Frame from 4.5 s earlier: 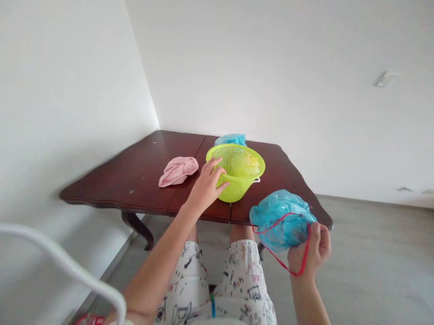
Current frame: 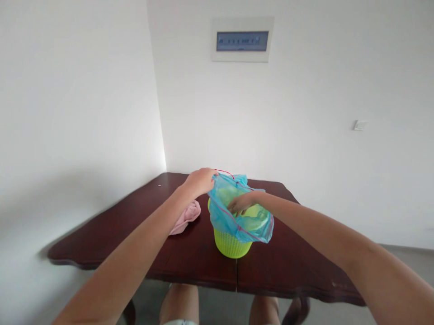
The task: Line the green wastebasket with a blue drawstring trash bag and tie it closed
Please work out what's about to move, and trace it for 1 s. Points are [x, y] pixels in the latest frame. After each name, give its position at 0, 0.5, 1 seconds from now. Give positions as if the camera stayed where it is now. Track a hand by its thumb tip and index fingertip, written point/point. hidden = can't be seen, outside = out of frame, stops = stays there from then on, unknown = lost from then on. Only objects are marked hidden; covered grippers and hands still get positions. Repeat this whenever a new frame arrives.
right hand: [223, 201]/[226, 199] [249, 201]/[245, 193] [264, 190]/[259, 195]

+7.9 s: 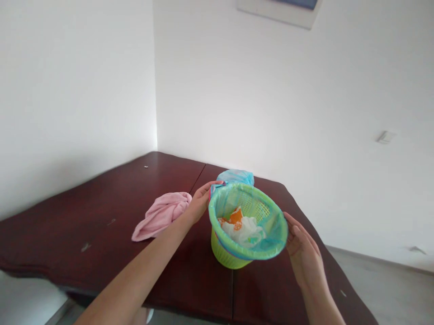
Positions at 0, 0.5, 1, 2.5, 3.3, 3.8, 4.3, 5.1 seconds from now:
blue trash bag with red drawstring: [248, 222] [248, 222] [250, 222] [250, 221] [258, 221] [256, 221] [250, 214] [251, 214]
left hand: [218, 189]/[222, 185] [226, 179]/[229, 182] [227, 183]/[218, 193] [219, 217]/[209, 233] [224, 224]/[222, 210] [220, 191]/[219, 188] unknown
right hand: [291, 225]/[284, 215] [281, 229]/[282, 212] [284, 223]/[288, 214] [293, 233]/[293, 254] [308, 233]/[318, 261] [302, 222]/[313, 244] [283, 199]/[292, 211] [287, 195]/[283, 198]

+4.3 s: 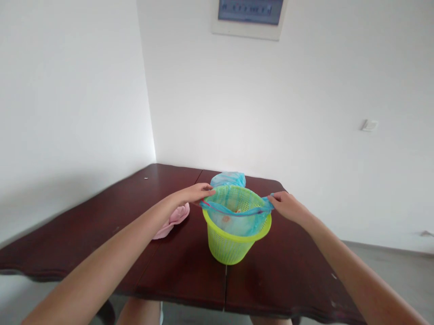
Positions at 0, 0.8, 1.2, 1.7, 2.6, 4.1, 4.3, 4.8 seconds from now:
blue trash bag with red drawstring: [236, 212] [236, 212] [236, 209] [234, 205] [233, 209] [240, 212] [241, 214] [243, 226]
right hand: [265, 195]/[274, 205] [265, 192]/[265, 194] [274, 182]/[269, 190] [269, 189]/[270, 200] [242, 189]/[244, 193] [301, 162]/[303, 151] [277, 170]/[280, 147] [267, 173]/[259, 142]

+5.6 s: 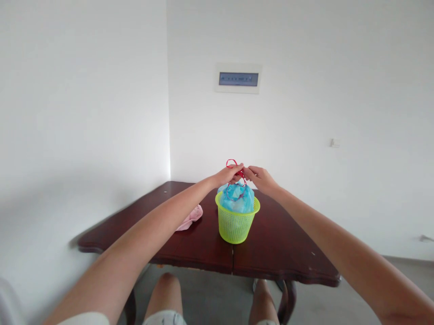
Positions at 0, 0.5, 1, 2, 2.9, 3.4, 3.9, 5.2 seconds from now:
left hand: [248, 163]/[240, 179] [246, 165]/[244, 180] [239, 161]/[244, 171] [246, 168]/[251, 173] [246, 164]/[254, 175] [246, 169]/[254, 174] [239, 168]/[242, 174] [224, 184]/[222, 184]
right hand: [244, 167]/[247, 179] [241, 173]/[248, 179] [250, 171]/[254, 186] [239, 182]/[241, 187] [233, 195]/[239, 188] [237, 189]/[241, 190] [247, 184]/[247, 191] [250, 186]/[250, 196]

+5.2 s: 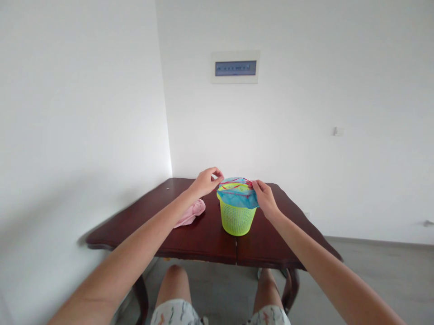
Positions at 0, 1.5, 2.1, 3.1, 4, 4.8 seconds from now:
blue trash bag with red drawstring: [238, 195] [241, 195] [238, 200] [239, 206] [233, 206] [235, 205]
left hand: [224, 178]/[222, 178] [223, 166]/[219, 153] [255, 187]/[249, 164] [243, 185]/[237, 198] [234, 169]/[241, 178] [223, 167]/[235, 161]
right hand: [251, 180]/[251, 190] [276, 172]/[282, 157] [247, 185]/[250, 158] [248, 185]/[247, 185] [230, 196]/[231, 194] [239, 193]/[239, 200]

